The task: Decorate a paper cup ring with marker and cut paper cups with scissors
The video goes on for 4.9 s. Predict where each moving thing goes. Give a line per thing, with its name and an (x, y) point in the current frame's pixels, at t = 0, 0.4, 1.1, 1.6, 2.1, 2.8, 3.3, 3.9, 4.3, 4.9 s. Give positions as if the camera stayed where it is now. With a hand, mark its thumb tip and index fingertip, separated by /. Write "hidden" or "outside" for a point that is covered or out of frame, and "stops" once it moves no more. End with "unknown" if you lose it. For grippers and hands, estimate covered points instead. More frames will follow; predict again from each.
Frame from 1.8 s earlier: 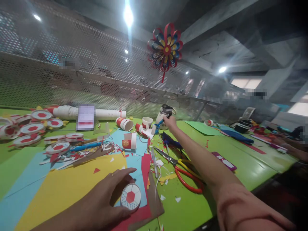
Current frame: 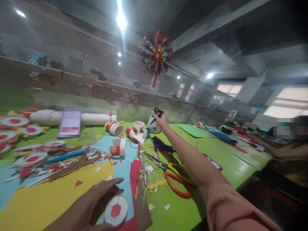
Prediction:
blue and black marker: (155, 118) (160, 142) (140, 178) (140, 177) (139, 183) (139, 186) (139, 186) (138, 186) (138, 187) (138, 194)
left hand: (112, 218)/(119, 181) (115, 218)/(120, 182) (117, 225)/(125, 179) (118, 226)/(125, 180) stops
right hand: (155, 114)/(156, 114) (158, 134)/(160, 142) (137, 172)/(141, 173) (134, 174)/(136, 177) (128, 189)/(132, 186) (128, 189)/(130, 191) (129, 190)/(129, 191) (127, 190)/(129, 190) (126, 192)/(129, 191) (123, 201)/(124, 200)

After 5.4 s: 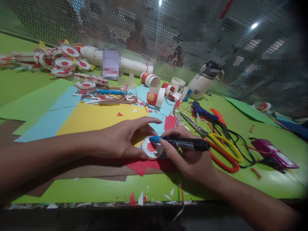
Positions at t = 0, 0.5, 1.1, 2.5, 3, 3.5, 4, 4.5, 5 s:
blue and black marker: (179, 142) (189, 136) (182, 138) (180, 138) (180, 137) (196, 137) (186, 138) (182, 139) (179, 138)
right hand: (161, 142)/(162, 142) (170, 135)/(172, 136) (164, 137)/(166, 138) (164, 137)/(165, 137) (162, 136)/(166, 139) (173, 132)/(176, 133) (168, 136)/(168, 134) (167, 139)/(165, 138) (164, 139)/(163, 138)

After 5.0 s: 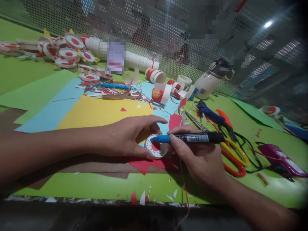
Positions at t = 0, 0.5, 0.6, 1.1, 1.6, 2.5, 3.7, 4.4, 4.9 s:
right hand: (171, 138)/(169, 137) (169, 139)/(168, 137) (169, 139)/(168, 138) (167, 138)/(168, 138) (173, 134)/(174, 136) (167, 134)/(170, 139) (171, 134)/(174, 137) (169, 134)/(173, 137) (167, 140)/(169, 145)

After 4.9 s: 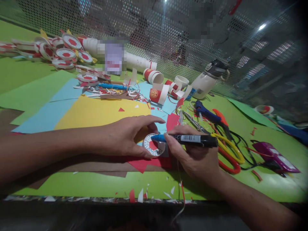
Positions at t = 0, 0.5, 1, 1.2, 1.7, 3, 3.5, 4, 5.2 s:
blue and black marker: (183, 139) (205, 133) (194, 136) (190, 135) (184, 135) (240, 111) outside outside (247, 39)
left hand: (151, 156)/(163, 122) (154, 157)/(164, 119) (152, 156)/(164, 120) (153, 156)/(165, 122) (152, 156)/(165, 122) (155, 147)/(164, 126) (144, 154)/(165, 128) (149, 154)/(162, 125) unknown
right hand: (164, 139)/(166, 144) (183, 127)/(183, 131) (176, 133)/(173, 132) (174, 134)/(170, 135) (167, 134)/(166, 135) (210, 118)/(207, 104) outside outside (236, 22)/(227, 13)

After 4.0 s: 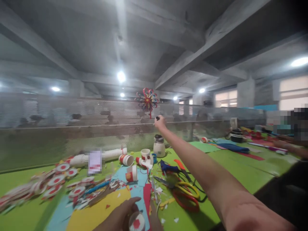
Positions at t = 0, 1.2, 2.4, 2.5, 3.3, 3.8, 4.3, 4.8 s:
blue and black marker: (158, 118) (151, 145) (154, 193) (154, 194) (149, 197) (148, 199) stops
right hand: (146, 121)/(148, 118) (144, 144)/(142, 140) (148, 199)/(148, 199) (148, 200)/(148, 199) (141, 202)/(144, 204) (140, 207)/(141, 207) stops

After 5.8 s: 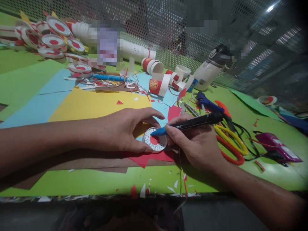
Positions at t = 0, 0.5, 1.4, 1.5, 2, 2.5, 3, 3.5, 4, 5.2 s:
blue and black marker: (186, 125) (194, 122) (189, 124) (190, 125) (189, 127) (201, 122) (204, 121) (225, 114) (233, 60) (211, 70)
left hand: (156, 150)/(163, 121) (156, 151)/(165, 122) (157, 151)/(165, 121) (157, 150)/(164, 122) (156, 148)/(165, 122) (156, 151)/(166, 117) (156, 154)/(164, 116) (154, 148)/(162, 115) (153, 148)/(162, 116) (155, 147)/(163, 117)
right hand: (165, 127)/(168, 130) (173, 121)/(176, 127) (168, 124)/(172, 128) (167, 124)/(171, 129) (166, 129)/(170, 130) (175, 122)/(179, 126) (181, 120)/(182, 123) (206, 107)/(204, 109) (232, 51)/(222, 59) (212, 63)/(215, 63)

